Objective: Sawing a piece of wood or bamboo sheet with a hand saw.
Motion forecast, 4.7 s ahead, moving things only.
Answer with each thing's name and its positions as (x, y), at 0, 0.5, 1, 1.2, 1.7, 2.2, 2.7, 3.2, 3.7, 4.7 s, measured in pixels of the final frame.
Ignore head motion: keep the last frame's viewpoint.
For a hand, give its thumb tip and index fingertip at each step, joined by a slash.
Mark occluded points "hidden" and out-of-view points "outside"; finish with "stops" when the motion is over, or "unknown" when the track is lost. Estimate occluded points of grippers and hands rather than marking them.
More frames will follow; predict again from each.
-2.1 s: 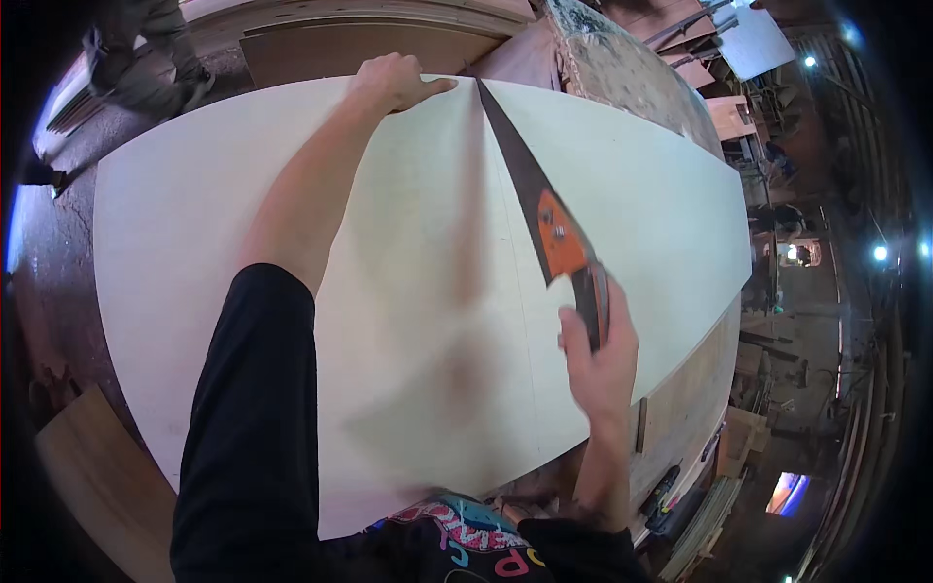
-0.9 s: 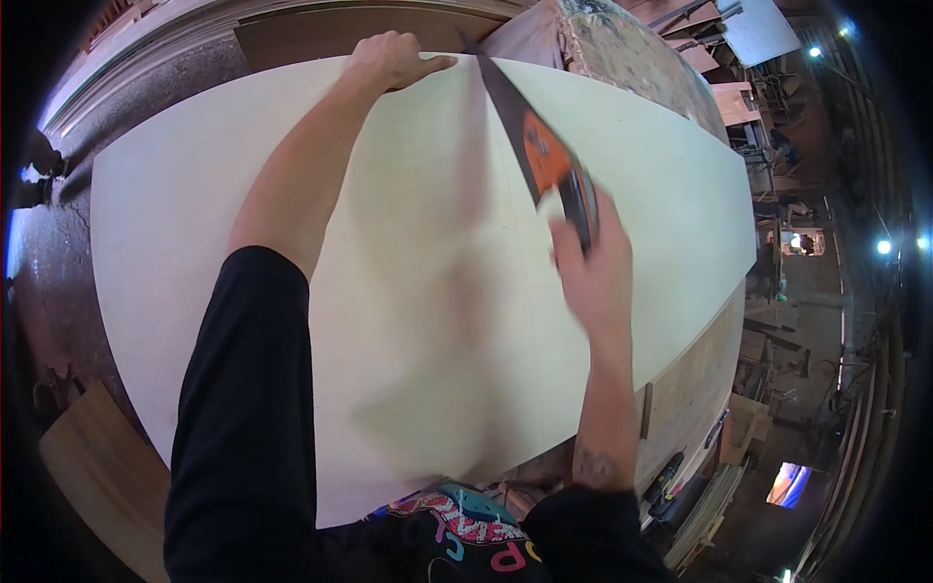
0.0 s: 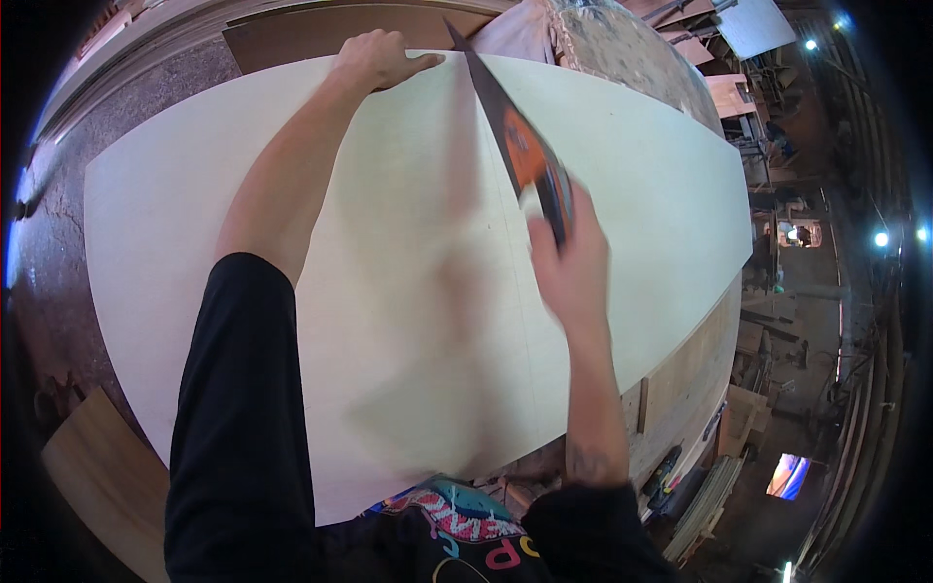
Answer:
hand saw with orange and black handle: (523, 147) (536, 217) (506, 106) (538, 212) (520, 140) (499, 60) (512, 83) (531, 133) (556, 182) (548, 175)
left hand: (444, 62)/(384, 76) (436, 63)/(377, 74) (448, 62)/(388, 73) (438, 61)/(377, 79) (446, 62)/(389, 74) (459, 58)/(398, 67) (461, 66)/(404, 68) (456, 68)/(401, 70) (447, 63)/(388, 72) (444, 61)/(395, 62)
right hand: (537, 221)/(556, 173) (546, 293)/(568, 247) (522, 162)/(535, 128) (550, 292)/(569, 250) (534, 208)/(548, 167) (516, 94)/(521, 80) (531, 114)/(538, 98) (554, 194)/(563, 158) (578, 261)/(587, 218) (567, 251)/(577, 207)

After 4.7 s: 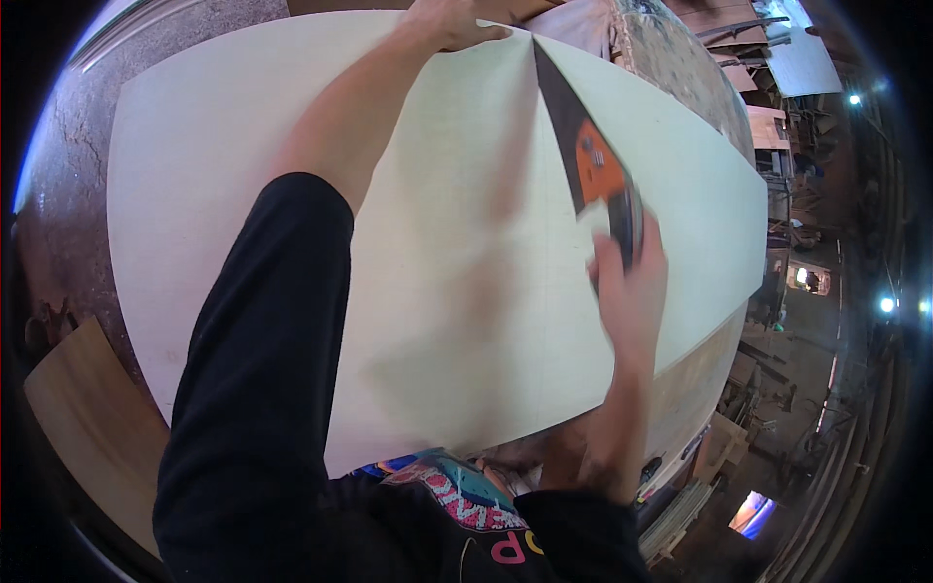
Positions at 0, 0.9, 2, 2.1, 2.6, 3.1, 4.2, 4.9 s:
hand saw with orange and black handle: (596, 163) (564, 72) (555, 80) (548, 71) (551, 68) (614, 188) stops
left hand: (507, 35)/(455, 28) (518, 41)/(462, 34) (238, 464)/(204, 456) (235, 423)/(197, 403) (484, 55)/(461, 12) (522, 63)/(466, 48) (516, 48)/(457, 31) (512, 27)/(477, 28)
right hand: (603, 239)/(618, 199) (575, 108)/(589, 87) (551, 115)/(569, 93) (536, 121)/(563, 93) (558, 115)/(580, 80) (634, 281)/(663, 228) (625, 274)/(654, 218) (635, 273)/(664, 215)

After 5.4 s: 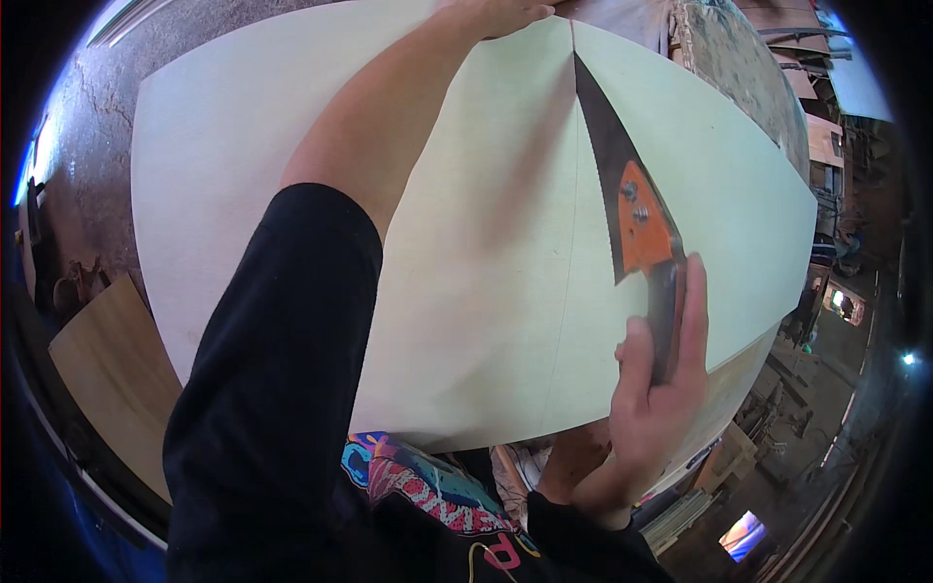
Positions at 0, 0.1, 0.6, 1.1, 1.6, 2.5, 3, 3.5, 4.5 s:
hand saw with orange and black handle: (640, 217) (638, 210) (628, 184) (583, 62) (630, 216) (627, 213) (623, 237) (592, 68) (602, 164)
right hand: (639, 318)/(686, 258) (643, 308)/(690, 247) (634, 289)/(677, 229) (604, 111)/(623, 66) (631, 322)/(677, 264) (625, 314)/(674, 259) (613, 337)/(657, 290) (608, 118)/(629, 72) (598, 254)/(643, 203)

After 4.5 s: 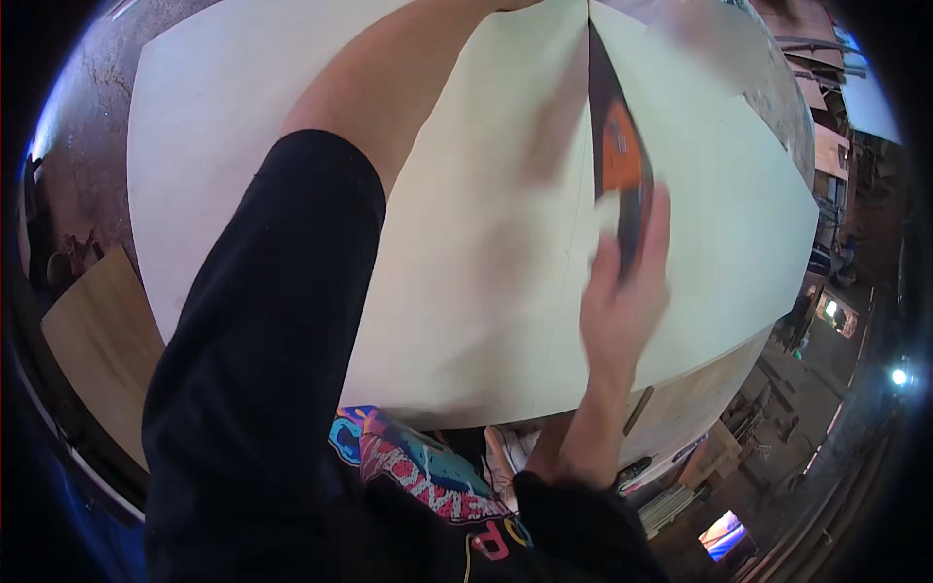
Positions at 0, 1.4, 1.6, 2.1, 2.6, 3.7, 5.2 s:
hand saw with orange and black handle: (620, 146) (612, 67) (618, 248) (603, 58) (569, 267) (635, 284) (627, 232)
right hand: (610, 236)/(658, 188) (620, 128)/(648, 83) (594, 342)/(650, 306) (607, 104)/(635, 67) (533, 375)/(588, 328) (627, 355)/(668, 306) (626, 303)/(663, 248)

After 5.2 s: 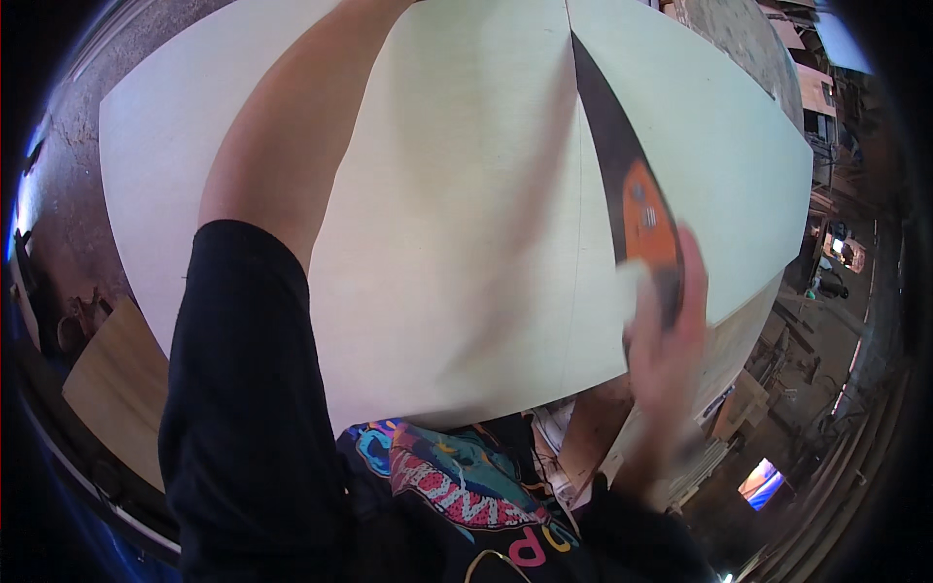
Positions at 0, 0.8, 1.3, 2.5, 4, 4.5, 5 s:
hand saw with orange and black handle: (647, 216) (640, 206) (641, 252) (609, 82) (649, 241) (655, 281) (638, 257)
right hand: (653, 285)/(684, 228) (644, 270)/(682, 210) (635, 325)/(681, 267) (627, 126)/(639, 76) (650, 306)/(682, 239) (658, 342)/(693, 279) (643, 323)/(679, 263)

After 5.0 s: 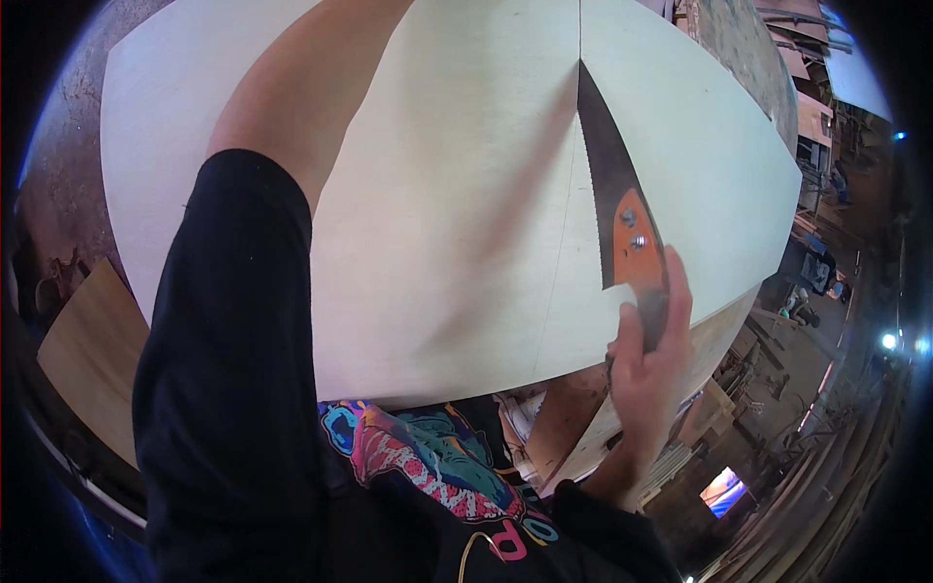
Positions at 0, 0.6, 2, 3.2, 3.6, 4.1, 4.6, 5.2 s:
hand saw with orange and black handle: (636, 239) (621, 122) (633, 140) (573, 109) (570, 88) (569, 83) (587, 250) (575, 256)
left hand: outside outside outside (579, 119)/(559, 82) (579, 105)/(544, 70) (586, 86)/(546, 67) (597, 287)/(561, 241) (578, 303)/(544, 251)
right hand: (636, 304)/(675, 248) (638, 204)/(663, 154) (636, 201)/(666, 151) (561, 194)/(572, 150) (669, 113)/(688, 99) (672, 106)/(694, 88) (669, 103)/(691, 84) (671, 90)/(692, 73)

